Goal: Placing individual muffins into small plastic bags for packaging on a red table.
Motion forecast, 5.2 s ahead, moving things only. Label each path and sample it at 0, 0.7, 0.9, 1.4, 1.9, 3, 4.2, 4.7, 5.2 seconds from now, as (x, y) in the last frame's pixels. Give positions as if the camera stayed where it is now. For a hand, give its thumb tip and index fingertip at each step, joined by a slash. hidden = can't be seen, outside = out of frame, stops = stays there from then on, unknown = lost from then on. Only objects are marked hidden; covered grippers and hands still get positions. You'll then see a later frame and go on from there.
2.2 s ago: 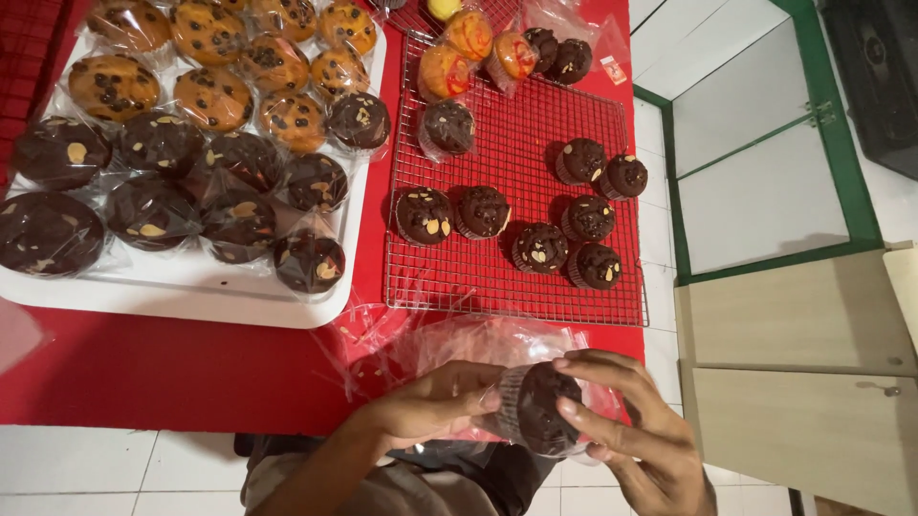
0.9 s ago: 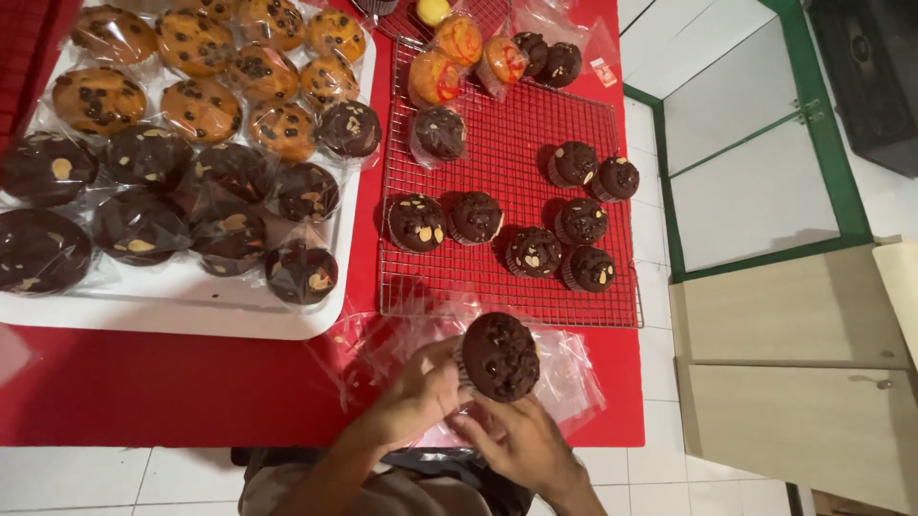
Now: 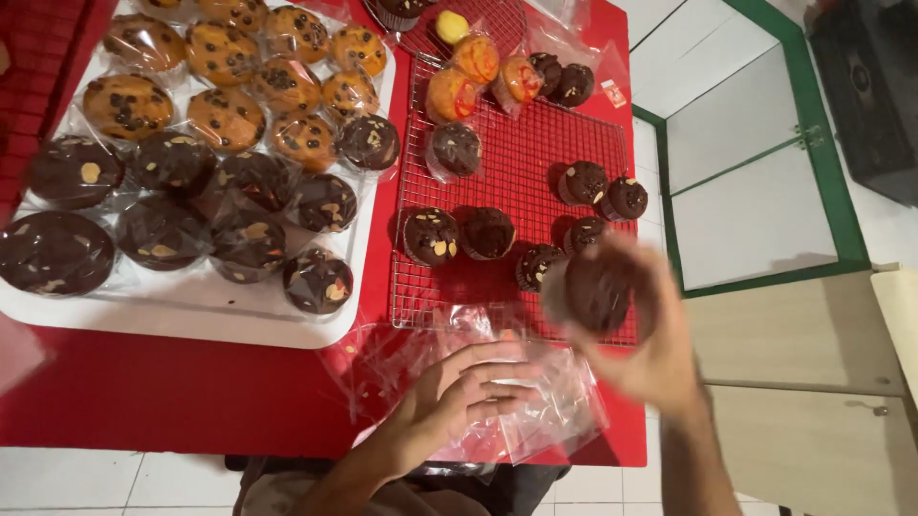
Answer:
chocolate muffin: (591, 291) (522, 169) stops
chocolate almond muffin: (455, 149) (455, 149) (455, 149) (451, 142) (518, 213) (561, 378) (590, 398) (555, 417) (542, 404)
clear plastic bag: (452, 155) (452, 155) (452, 155) (444, 150) (511, 215) (554, 390) (580, 403) (546, 418) (538, 408)
left hand: (482, 372)/(521, 350) (469, 402)/(502, 394) (468, 405)/(504, 400) (456, 415)/(495, 403) (426, 343)/(446, 320) (517, 440)/(525, 393) (518, 408)/(538, 378) (515, 448)/(516, 388) (510, 435)/(520, 375)
right hand: (562, 332)/(605, 235) (509, 194)/(529, 138) (510, 182)/(529, 136) (428, 144)/(441, 135) (524, 231)/(515, 198) (582, 397)/(550, 332) (556, 448)/(603, 341) (514, 472)/(551, 363) (588, 437)/(599, 365)

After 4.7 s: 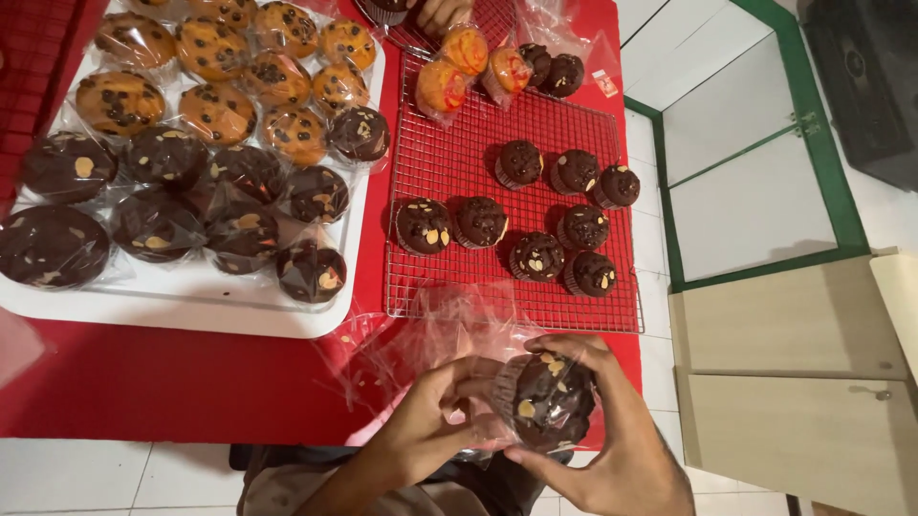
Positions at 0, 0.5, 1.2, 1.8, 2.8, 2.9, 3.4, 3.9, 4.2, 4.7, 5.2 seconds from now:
chocolate almond muffin: (546, 398) (534, 387) (526, 380) (538, 389) (535, 395) (539, 395) (540, 399) (543, 387) (544, 379) (534, 375) (464, 370)
clear plastic bag: (538, 400) (529, 390) (529, 383) (540, 392) (535, 395) (539, 395) (540, 399) (555, 386) (568, 379) (596, 375) (574, 368)
left hand: (508, 430)/(509, 373) (502, 417)/(513, 360) (494, 409)/(501, 345) (514, 425)/(511, 353) (501, 402)/(518, 389) (503, 404)/(521, 374) (500, 393)/(526, 402) (502, 386)/(519, 383) (494, 383)/(505, 360) (486, 377)/(502, 353) (411, 372)/(458, 344)
right hand: (505, 451)/(540, 343) (576, 414)/(588, 345) (587, 410)/(585, 385) (572, 385)/(569, 355) (570, 398)/(562, 386) (573, 401)/(569, 388) (575, 403)/(565, 394) (617, 386)/(592, 389) (651, 397)/(614, 382) (678, 423)/(699, 379) (676, 331)/(661, 325)

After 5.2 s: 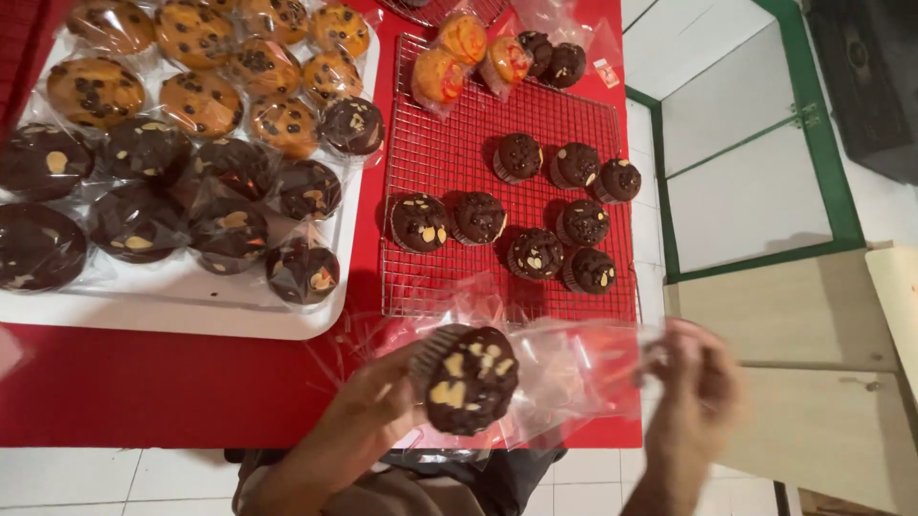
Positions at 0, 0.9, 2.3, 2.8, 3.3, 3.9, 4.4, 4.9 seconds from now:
chocolate almond muffin: (466, 378) (504, 350) (459, 147) stops
chocolate almond muffin: (303, 271) (303, 271) (303, 271) (303, 271) (303, 271) (341, 259) (510, 343) (545, 385)
clear plastic bag: (577, 373) (529, 385) (529, 385) (529, 385) hidden hidden hidden hidden
clear plastic bag: (303, 265) (303, 265) (303, 265) (303, 265) (303, 265) (333, 258) (504, 340) (539, 384)
left hand: (411, 382)/(460, 349) (465, 356)/(491, 337) (467, 427)/(491, 392) (420, 385)/(425, 420) (330, 394)/(349, 424) (297, 392)/(316, 414) (464, 361)/(463, 316) (505, 350)/(508, 353)
right hand: (681, 337)/(667, 331) (508, 408)/(558, 303) (435, 153)/(469, 104) (529, 189)/(524, 169) (297, 317)/(342, 237) (319, 294)/(343, 234) (496, 393)/(519, 307) (543, 429)/(547, 340)

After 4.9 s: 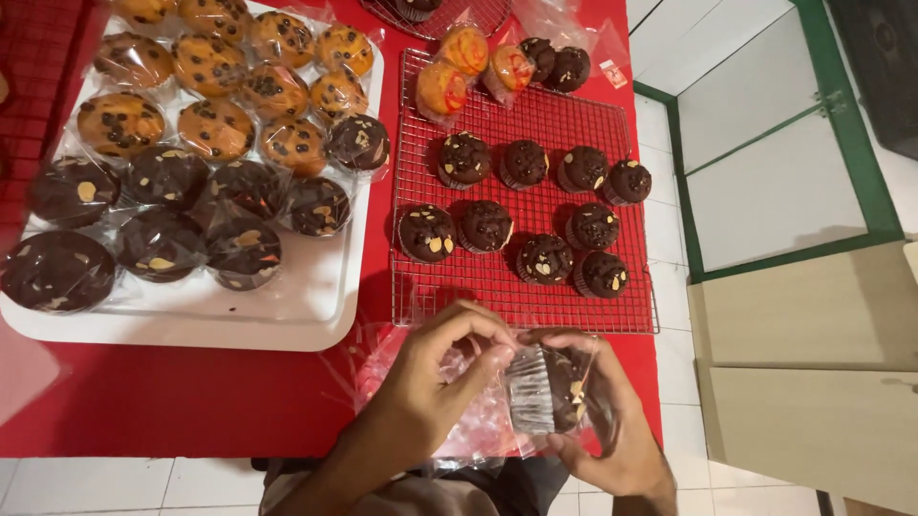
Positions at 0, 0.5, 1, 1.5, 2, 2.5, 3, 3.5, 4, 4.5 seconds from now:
chocolate almond muffin: (548, 388) (568, 397) (583, 395) (583, 387) (605, 385) (594, 393) (580, 403) (580, 410) (542, 386) (515, 362)
clear plastic bag: (542, 387) (564, 397) (582, 402) (576, 391) (579, 383) (592, 391) (586, 408) (623, 416) (776, 400) (573, 387)
left hand: (504, 354)/(508, 357) (532, 405)/(537, 363) (529, 417)/(530, 418) (542, 424)/(555, 416) (491, 401)/(512, 368) (530, 396)/(553, 359) (536, 434)/(554, 369) (547, 442)/(555, 368) (509, 421)/(513, 350) (486, 402)/(491, 338)
right hand: (548, 432)/(550, 343) (576, 439)/(568, 350) (616, 431)/(566, 348) (609, 417)/(578, 340) (633, 427)/(607, 336) (578, 443)/(610, 347) (572, 455)/(600, 372) (611, 464)/(631, 385) (781, 430)/(788, 378) (475, 396)/(480, 383)

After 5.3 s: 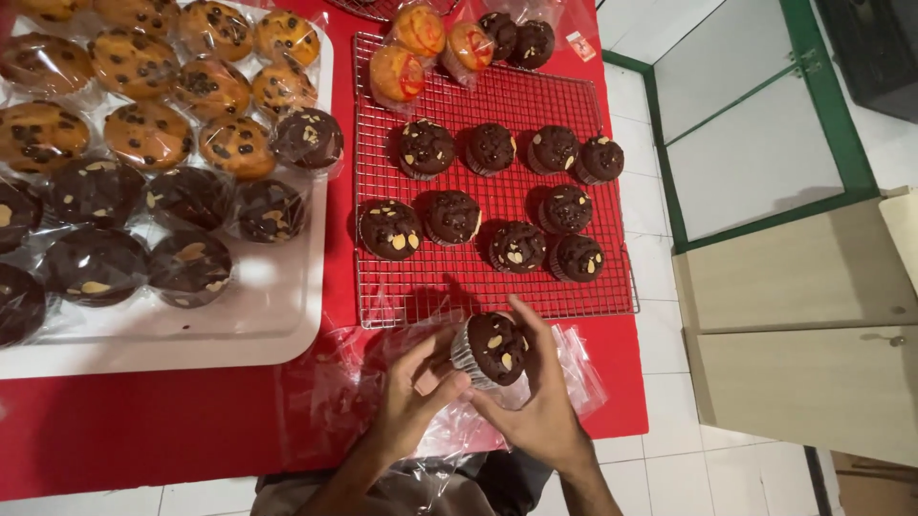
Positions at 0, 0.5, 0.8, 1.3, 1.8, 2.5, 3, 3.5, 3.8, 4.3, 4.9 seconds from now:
chocolate almond muffin: (491, 350) (580, 200) (652, 179) (614, 210) (607, 212) stops
chocolate almond muffin: (189, 268) (189, 268) (189, 268) (189, 268) (189, 268) (189, 268) (189, 268) (187, 273) (220, 281) (344, 329) (478, 357)
clear plastic bag: (188, 261) (188, 261) (188, 261) (188, 261) (188, 261) (188, 261) (188, 261) (184, 269) (216, 277) (338, 324) (468, 357)
left hand: (467, 377)/(473, 329) (455, 359)/(476, 342) (459, 362)/(478, 346) (465, 359)/(481, 345) (468, 359)/(485, 347) (339, 342)/(360, 336) (220, 402)/(256, 403) (167, 420)/(205, 415) (165, 412)/(182, 406) (328, 381)/(299, 327) (397, 389)/(404, 396)
right hand: (464, 390)/(514, 299) (549, 233)/(585, 171) (615, 198)/(659, 160) (590, 229)/(631, 187) (629, 250)/(667, 203) (435, 402)/(409, 362) (317, 342)/(309, 290) (152, 308)/(195, 216) (205, 320)/(227, 231) (329, 388)/(339, 295) (463, 390)/(489, 324)

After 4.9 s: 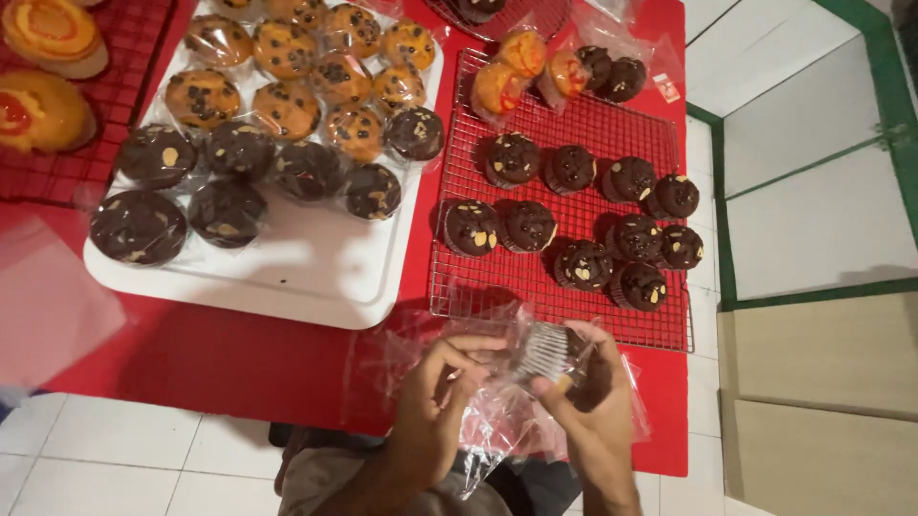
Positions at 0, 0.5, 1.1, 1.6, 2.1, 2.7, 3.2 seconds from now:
chocolate almond muffin: (552, 357) (606, 383) (604, 415) (600, 435) (592, 435) (591, 420) (592, 405)
clear plastic bag: (542, 355) (594, 382) (592, 416) (594, 436) (589, 438) (593, 423) (620, 410)
left hand: (479, 370)/(482, 379) (525, 382)/(540, 368) (570, 435)/(582, 390) (558, 442)/(568, 418) (542, 419)/(527, 453) (544, 407)/(553, 419) (544, 403)/(564, 389)
right hand: (536, 385)/(562, 331) (587, 424)/(632, 346) (567, 466)/(620, 366) (568, 483)/(607, 389) (578, 486)/(613, 389) (642, 427)/(641, 422) (690, 411)/(681, 409)

